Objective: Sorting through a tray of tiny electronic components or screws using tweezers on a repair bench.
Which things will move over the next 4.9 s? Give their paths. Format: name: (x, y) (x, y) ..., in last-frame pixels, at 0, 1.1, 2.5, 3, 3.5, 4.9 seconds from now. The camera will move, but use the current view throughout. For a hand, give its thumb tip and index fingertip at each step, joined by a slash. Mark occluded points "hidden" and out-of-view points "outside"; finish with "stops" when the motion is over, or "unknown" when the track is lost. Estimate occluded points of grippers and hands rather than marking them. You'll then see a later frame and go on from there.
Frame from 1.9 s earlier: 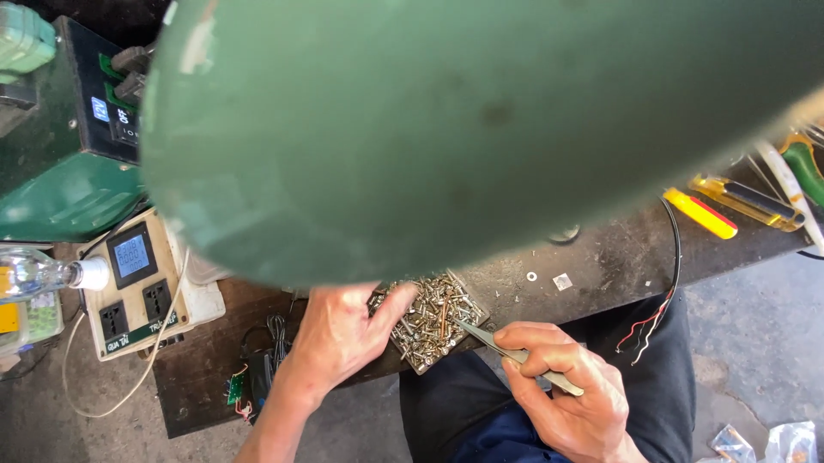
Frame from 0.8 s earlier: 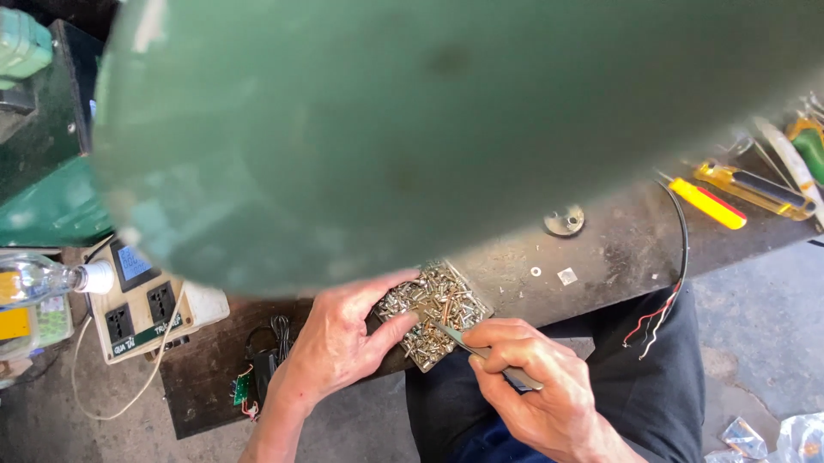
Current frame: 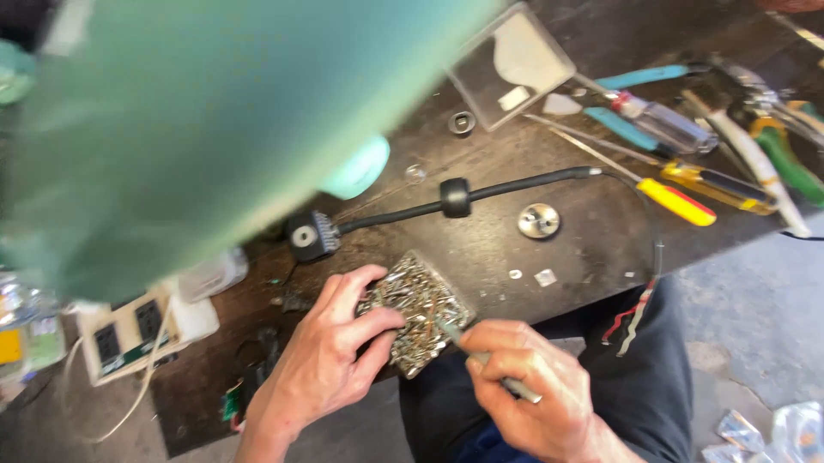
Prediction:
metal tweezers: (487, 360) (560, 389) (627, 359) (634, 357) (638, 360) (620, 364)
left hand: (386, 328)/(397, 321) (493, 305)/(489, 290) (502, 275)/(497, 270) (510, 275)/(504, 269) (505, 272)/(506, 268) (436, 296)/(436, 285)
right hand: (470, 362)/(492, 377) (550, 405)/(579, 429) (613, 361)/(644, 382) (620, 361)/(645, 380) (624, 360)/(650, 382) (601, 370)/(633, 379)

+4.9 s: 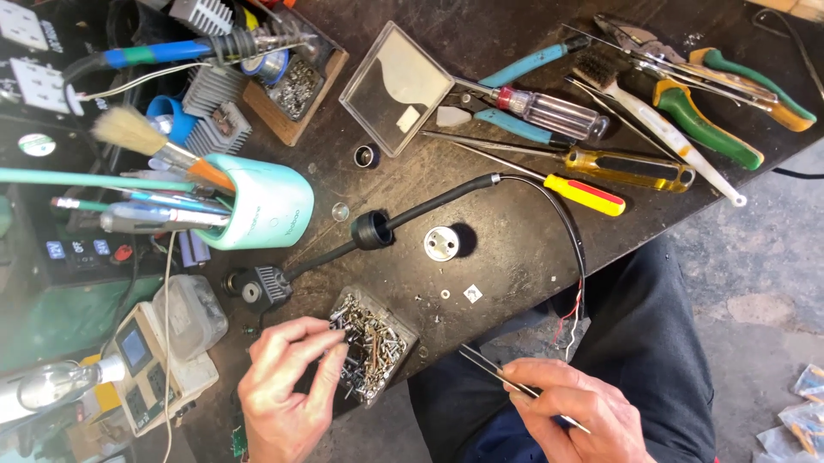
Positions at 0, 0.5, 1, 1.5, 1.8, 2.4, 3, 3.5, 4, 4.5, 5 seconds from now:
metal tweezers: (525, 390) (514, 391) (519, 386) (519, 384) (511, 387) (568, 353) (566, 375) (533, 392) (517, 409) (514, 416) (490, 365)
left hand: (342, 344)/(341, 334) (435, 333)/(415, 337) (428, 322)/(423, 322) (358, 344)/(352, 332) (332, 366)/(329, 358) (315, 384)/(317, 378) (368, 396)/(314, 330) (383, 358)/(329, 314) (382, 359)/(373, 355) (376, 350)/(370, 355) (387, 349)/(384, 351)
right hand: (508, 398)/(536, 406) (499, 395)/(525, 408) (503, 392)/(528, 403) (505, 387)/(528, 401) (496, 389)/(519, 404) (557, 353)/(577, 384) (563, 378)/(590, 401) (528, 401)/(557, 418) (512, 416)/(536, 434) (504, 423)/(523, 441) (487, 373)/(501, 379)

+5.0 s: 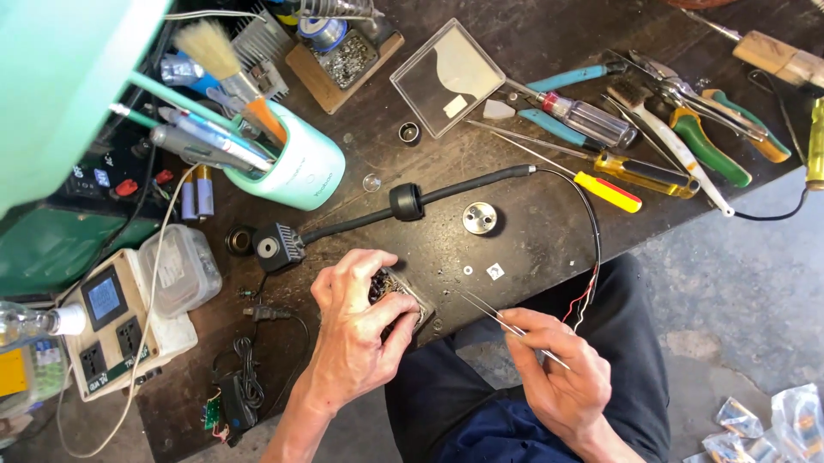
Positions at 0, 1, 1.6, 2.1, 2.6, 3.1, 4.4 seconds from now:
metal tweezers: (516, 331) (505, 311) (474, 329) (483, 318) (499, 298) (502, 296) (584, 295)
tiny silver screw: hidden (399, 300) (423, 303) (431, 300) (429, 298) (432, 301) hidden
left hand: (413, 311)/(411, 312) (396, 302)/(387, 306) (420, 305)/(403, 288) (429, 302)/(428, 296) (426, 309)/(430, 282) (426, 311)/(428, 284) (389, 265)/(398, 256)
right hand: (512, 338)/(527, 342) (507, 326)/(514, 324) (490, 354)/(502, 349) (494, 338)/(504, 331) (504, 297)/(518, 287) (506, 288)/(515, 277) (575, 291)/(591, 291)

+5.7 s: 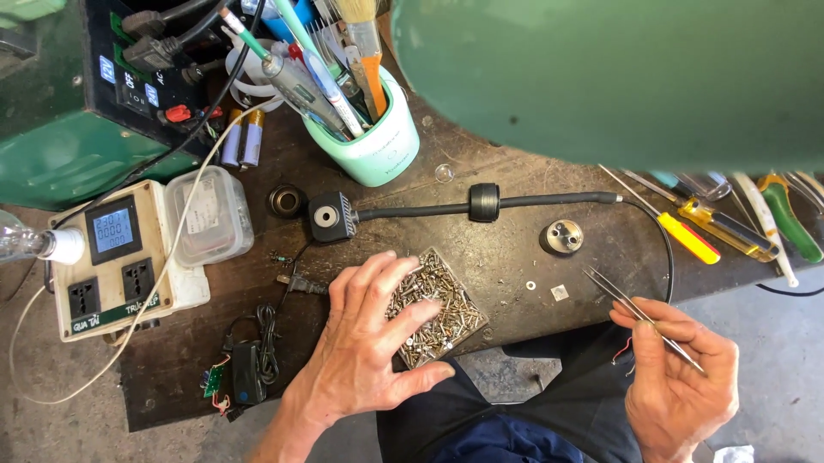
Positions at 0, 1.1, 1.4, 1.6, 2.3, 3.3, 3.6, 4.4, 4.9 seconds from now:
left hand: (451, 373)/(436, 305) (465, 376)/(446, 283) (464, 380)/(448, 290) (459, 388)/(444, 312) (455, 376)/(429, 307) (460, 375)/(452, 299) (458, 376)/(443, 312) (460, 369)/(433, 278) (460, 369)/(432, 276)

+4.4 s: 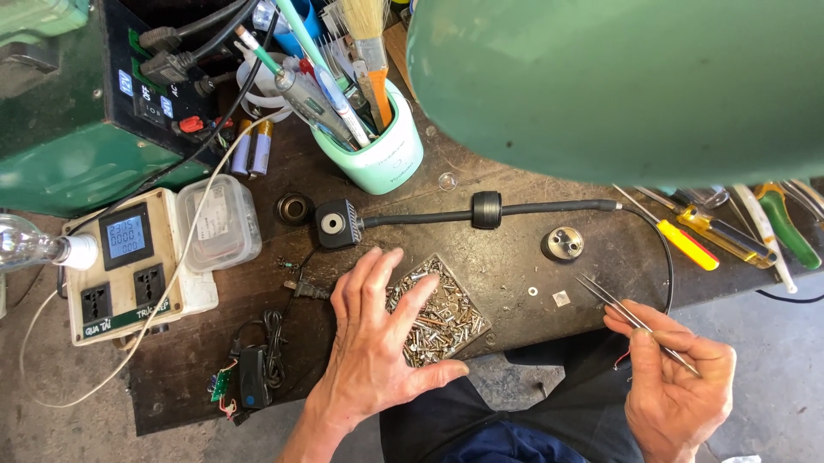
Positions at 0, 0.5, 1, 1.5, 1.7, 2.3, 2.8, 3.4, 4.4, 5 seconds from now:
left hand: (463, 372)/(436, 283) (463, 372)/(435, 281) (467, 374)/(441, 281) (464, 375)/(435, 288) (459, 374)/(434, 300) (435, 315)/(429, 290) (428, 296)/(437, 290) (435, 291)/(441, 296) (449, 293)/(448, 289) (453, 289)/(451, 286)

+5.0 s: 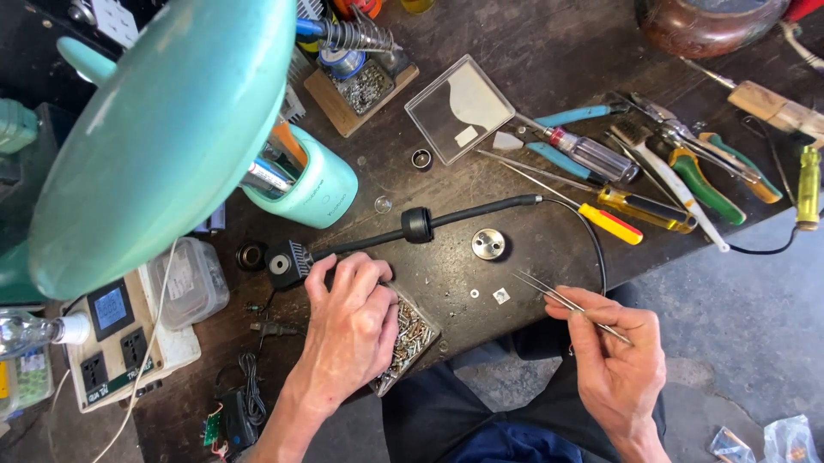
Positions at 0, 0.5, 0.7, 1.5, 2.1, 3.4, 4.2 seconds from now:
metal tweezers: (574, 307) (578, 308) (577, 302) (554, 261) (520, 335) (553, 281) (549, 276)
tiny silver screw: hidden (394, 300) (424, 311) (449, 331) (447, 328) (501, 262) (497, 260)
left hand: (391, 305)/(388, 303) (389, 305)/(388, 304) (419, 322)/(427, 312) (443, 335)/(423, 313) (440, 333)/(436, 318) (487, 293)/(461, 244) (498, 271)/(491, 240)
right hand: (579, 320)/(596, 321) (580, 320)/(592, 317) (575, 308)/(578, 298) (556, 273)/(560, 251) (528, 347)/(517, 334) (585, 287)/(552, 283) (583, 277)/(541, 270)

